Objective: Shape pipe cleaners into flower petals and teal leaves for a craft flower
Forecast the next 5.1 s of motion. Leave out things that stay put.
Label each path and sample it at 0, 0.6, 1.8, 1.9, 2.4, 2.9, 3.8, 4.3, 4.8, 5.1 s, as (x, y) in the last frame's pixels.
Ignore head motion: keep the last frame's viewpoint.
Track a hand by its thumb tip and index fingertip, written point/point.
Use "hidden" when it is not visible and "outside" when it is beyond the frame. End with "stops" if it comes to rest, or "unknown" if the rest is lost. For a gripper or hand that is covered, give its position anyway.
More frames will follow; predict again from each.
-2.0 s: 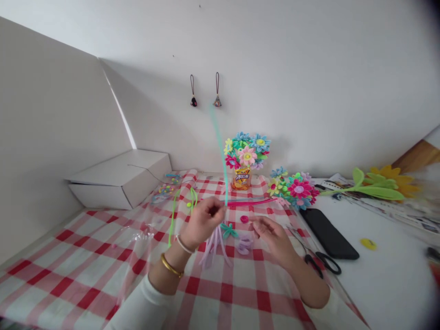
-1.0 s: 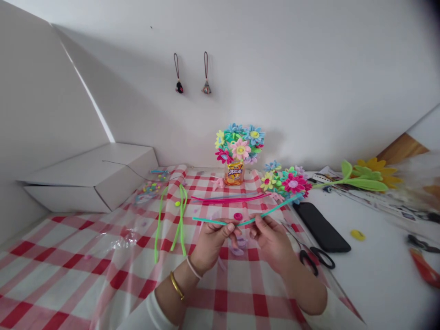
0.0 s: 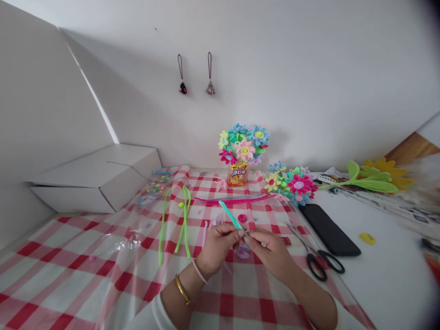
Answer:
teal pipe cleaner: (234, 222) (236, 224) (230, 263) (233, 260) (237, 250) (235, 249) (233, 242) (233, 254) (255, 245) (260, 254)
left hand: (244, 230)/(246, 236) (244, 231)/(245, 237) (245, 250)/(248, 258) (247, 251)/(248, 256) (243, 245)/(244, 250) (243, 243)/(245, 250) (241, 236)/(242, 240) (243, 244)/(245, 251) (246, 247)/(244, 260) (247, 251)/(249, 260)
right hand: (246, 237)/(244, 249) (246, 239)/(243, 251) (252, 243)/(253, 253) (253, 239)/(253, 248) (262, 230)/(253, 220) (258, 228)/(253, 225) (257, 232)/(259, 209) (252, 240)/(249, 223) (253, 246)/(253, 225) (255, 247)/(253, 230)

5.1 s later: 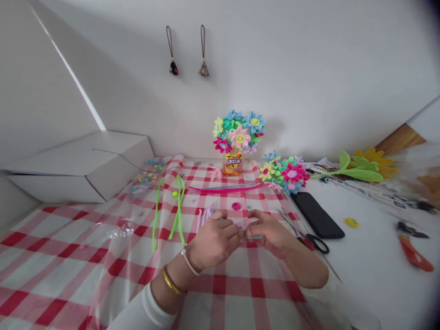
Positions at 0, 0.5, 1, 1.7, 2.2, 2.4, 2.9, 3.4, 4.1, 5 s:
teal pipe cleaner: (252, 238) (233, 233) (247, 215) (235, 218) (239, 222) (241, 224) (239, 221) (240, 221) (237, 217) (235, 211)
left hand: (239, 236)/(241, 244) (240, 226)/(242, 232) (242, 230)/(247, 234) (238, 217)/(234, 217) (240, 222)/(233, 233) (244, 228)/(240, 237) (240, 223)/(235, 232) (242, 225)/(238, 233) (235, 222)/(234, 232) (233, 218)/(237, 224)
right hand: (247, 232)/(246, 217) (251, 225)/(249, 204) (245, 218)/(258, 211) (238, 233)/(241, 230) (246, 220)/(248, 223) (249, 213)/(249, 215) (246, 224)/(245, 213) (246, 227)/(241, 223) (245, 224)/(246, 212) (245, 217)/(247, 210)

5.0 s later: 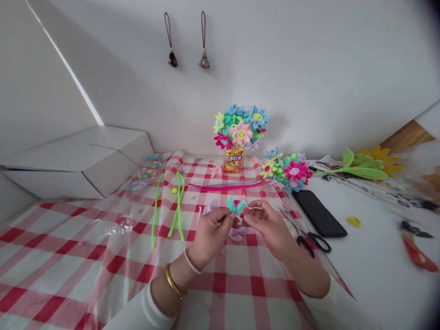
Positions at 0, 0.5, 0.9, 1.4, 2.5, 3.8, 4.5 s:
teal pipe cleaner: (236, 209) (242, 213) (240, 214) (245, 235) (238, 216) stops
left hand: (234, 216)/(238, 222) (236, 220)/(240, 218) (242, 222)/(240, 216) (248, 238)/(246, 236) (243, 223)/(244, 223) (237, 217)/(237, 225) (242, 220)/(243, 225)
right hand: (247, 216)/(249, 208) (240, 223)/(241, 214) (244, 216)/(242, 212) (253, 208)/(252, 214) (251, 211)/(258, 212) (245, 219)/(250, 206) (246, 217)/(243, 215)

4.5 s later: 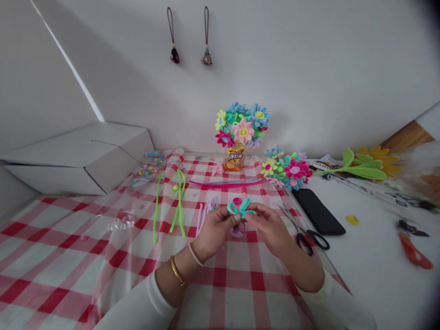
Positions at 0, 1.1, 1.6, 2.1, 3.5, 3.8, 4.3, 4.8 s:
teal pipe cleaner: (241, 211) (241, 217) (235, 218) (235, 217) (235, 211) (234, 215) (235, 211) (234, 215)
right hand: (247, 214)/(244, 212) (246, 217)/(246, 221) (244, 221)/(242, 221) (246, 220)/(245, 224) (244, 218)/(242, 217) (246, 225)/(239, 230) (244, 219)/(240, 221) (244, 216)/(240, 221)

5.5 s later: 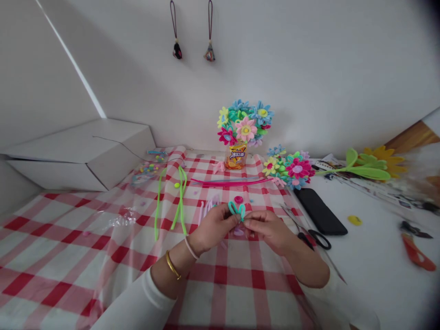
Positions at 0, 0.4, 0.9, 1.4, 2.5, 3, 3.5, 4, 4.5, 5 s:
teal pipe cleaner: (237, 212) (235, 211) (236, 217) (235, 208) (238, 206) (239, 208) (241, 209) (250, 233) (249, 242) (250, 241)
left hand: (243, 215)/(240, 220) (241, 211)/(239, 216) (243, 215)/(240, 220) (243, 216)/(239, 212) (240, 210)/(235, 212) (240, 212)/(238, 214) (239, 212)/(237, 214) (248, 236)/(244, 239) (245, 240)/(241, 239) (246, 241)/(244, 237)
right hand: (244, 222)/(242, 228) (244, 214)/(240, 224) (241, 224)/(242, 231) (244, 217)/(242, 217) (244, 220)/(246, 210) (249, 215)/(247, 214) (251, 218)/(249, 212) (252, 212)/(255, 223) (249, 224)/(249, 223) (249, 221)/(245, 216)

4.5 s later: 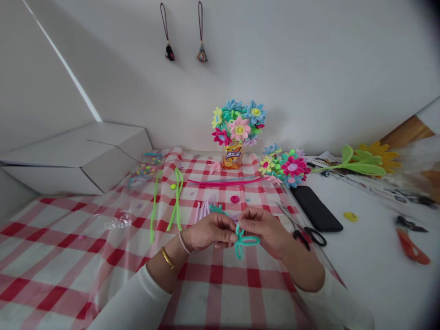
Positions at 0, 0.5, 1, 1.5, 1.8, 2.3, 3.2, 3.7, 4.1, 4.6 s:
teal pipe cleaner: (242, 241) (243, 239) (244, 246) (238, 223) (238, 222) (239, 225) (234, 208) (236, 213) (234, 210) (232, 219)
left hand: (238, 239)/(234, 238) (239, 239)/(237, 236) (239, 247)/(235, 243) (234, 223)/(234, 223) (237, 224)/(241, 224) (238, 228)/(243, 227) (235, 216)/(238, 215) (233, 213)/(235, 211) (233, 211)/(232, 210) (235, 224)/(234, 220)
right hand: (241, 223)/(242, 222) (242, 220)/(239, 216) (244, 230)/(238, 225) (255, 210)/(252, 216) (250, 210)/(248, 217) (250, 213)/(249, 219) (251, 208)/(250, 214) (249, 205)/(249, 212) (242, 212)/(239, 214) (239, 223)/(238, 228)

